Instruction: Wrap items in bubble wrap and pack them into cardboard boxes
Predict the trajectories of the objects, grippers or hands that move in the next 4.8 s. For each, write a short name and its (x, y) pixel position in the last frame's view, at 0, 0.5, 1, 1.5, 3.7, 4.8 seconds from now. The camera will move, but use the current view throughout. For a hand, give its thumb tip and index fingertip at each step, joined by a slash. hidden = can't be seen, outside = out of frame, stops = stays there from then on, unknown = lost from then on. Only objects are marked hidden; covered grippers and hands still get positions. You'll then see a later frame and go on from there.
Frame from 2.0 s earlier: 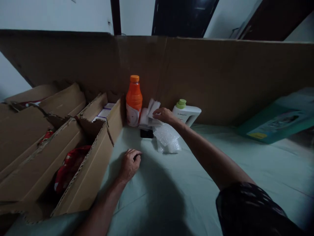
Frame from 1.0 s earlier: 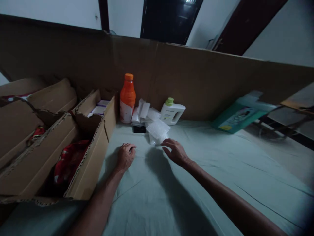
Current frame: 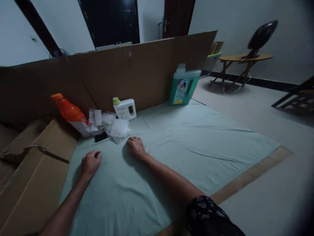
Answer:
cardboard box with red snack bags: (29, 193) (29, 193) (29, 193) (29, 193) (105, 181) (117, 160)
left hand: (100, 155)/(102, 153) (131, 179)/(128, 165) outside/(152, 215) outside (93, 213)/(91, 203) (101, 179)/(101, 180)
right hand: (128, 147)/(126, 145) (197, 131)/(200, 133) (176, 152)/(172, 144) (120, 195)/(114, 187) (139, 182)/(135, 170) (143, 171)/(139, 164)

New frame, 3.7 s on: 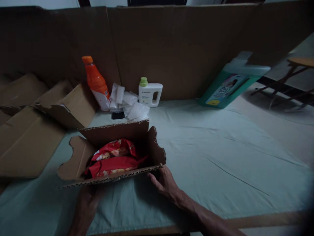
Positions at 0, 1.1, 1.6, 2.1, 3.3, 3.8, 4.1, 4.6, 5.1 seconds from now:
cardboard box with red snack bags: (115, 157) (130, 142) hidden hidden (131, 129) (135, 130) (125, 132) (136, 124) (134, 122)
bubble wrap sheet: (138, 111) (138, 111) (138, 111) (138, 111) (138, 111) (138, 111) (138, 111) (138, 111) (189, 131)
left hand: (104, 182)/(102, 172) (115, 155)/(114, 156) unknown
right hand: (150, 172)/(148, 159) (156, 163)/(154, 155) (166, 148)/(160, 140) (136, 93)/(135, 94) (160, 146)/(158, 135) (159, 150)/(157, 141) (156, 153)/(155, 138) (156, 141)/(155, 134) (192, 141)/(190, 137)

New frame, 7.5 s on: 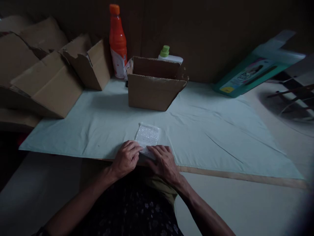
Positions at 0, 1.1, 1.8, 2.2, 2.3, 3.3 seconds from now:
bubble wrap sheet: (148, 139) (139, 147) (150, 143) (178, 117) (196, 89) (171, 83)
left hand: (136, 151)/(144, 149) (142, 148)/(143, 145) (142, 151)/(147, 135) (148, 111)/(149, 91) (143, 91)/(145, 76) (136, 92)/(130, 71)
right hand: (148, 158)/(147, 147) (144, 148)/(148, 139) (147, 144)/(147, 141) (187, 113)/(187, 110) (204, 89)/(208, 83) (193, 72)/(189, 73)

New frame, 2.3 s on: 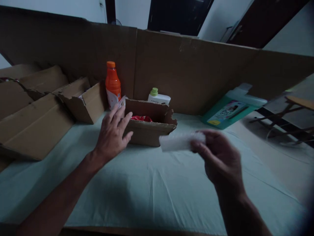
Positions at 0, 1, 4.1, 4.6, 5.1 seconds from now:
bubble wrap sheet: (182, 142) (159, 123) hidden hidden hidden
left hand: (130, 134)/(133, 120) (124, 134)/(118, 116) (127, 180)/(130, 166) (82, 118)/(82, 107) (83, 109)/(87, 113)
right hand: (190, 141)/(192, 134) (178, 117)/(175, 116) (203, 159)/(207, 152) (121, 183)/(115, 173) (124, 183)/(117, 174)

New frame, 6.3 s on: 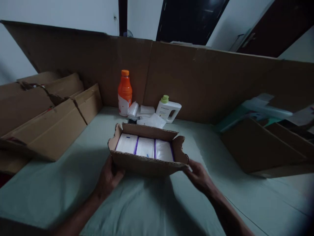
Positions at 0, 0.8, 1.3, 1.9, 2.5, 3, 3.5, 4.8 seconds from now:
cardboard box with white and purple packs: (147, 151) (142, 150) (142, 150) (146, 137) stops
long bubble wrap sheet: (150, 122) (192, 138) (178, 195) (178, 195) (164, 235) (154, 226) (138, 182) (138, 183)
left hand: (124, 166)/(120, 152) (121, 167)/(116, 155) (121, 167)/(116, 152) (122, 172)/(119, 156) (166, 221)/(167, 214) outside/(130, 235) (116, 159)/(109, 143) (110, 183)/(109, 184)
right hand: (178, 163)/(174, 158) (206, 144)/(205, 145) (188, 181)/(184, 164) (179, 163)/(180, 155) (193, 221)/(175, 186) (197, 209)/(200, 205) (167, 174)/(172, 162) (165, 184)/(165, 181)

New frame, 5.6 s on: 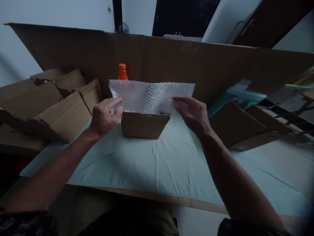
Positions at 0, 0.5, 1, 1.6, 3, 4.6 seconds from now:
cardboard box with white and purple packs: (145, 122) (145, 122) (145, 122) (145, 122) (132, 134) hidden
long bubble wrap sheet: (151, 97) (145, 113) (148, 113) (144, 112) (134, 133) hidden
left hand: (119, 108)/(122, 102) (126, 113)/(127, 116) unknown
right hand: (174, 106)/(171, 103) (164, 114)/(162, 116) (159, 106)/(161, 109) (163, 127)/(165, 119) (160, 159)/(168, 127) unknown

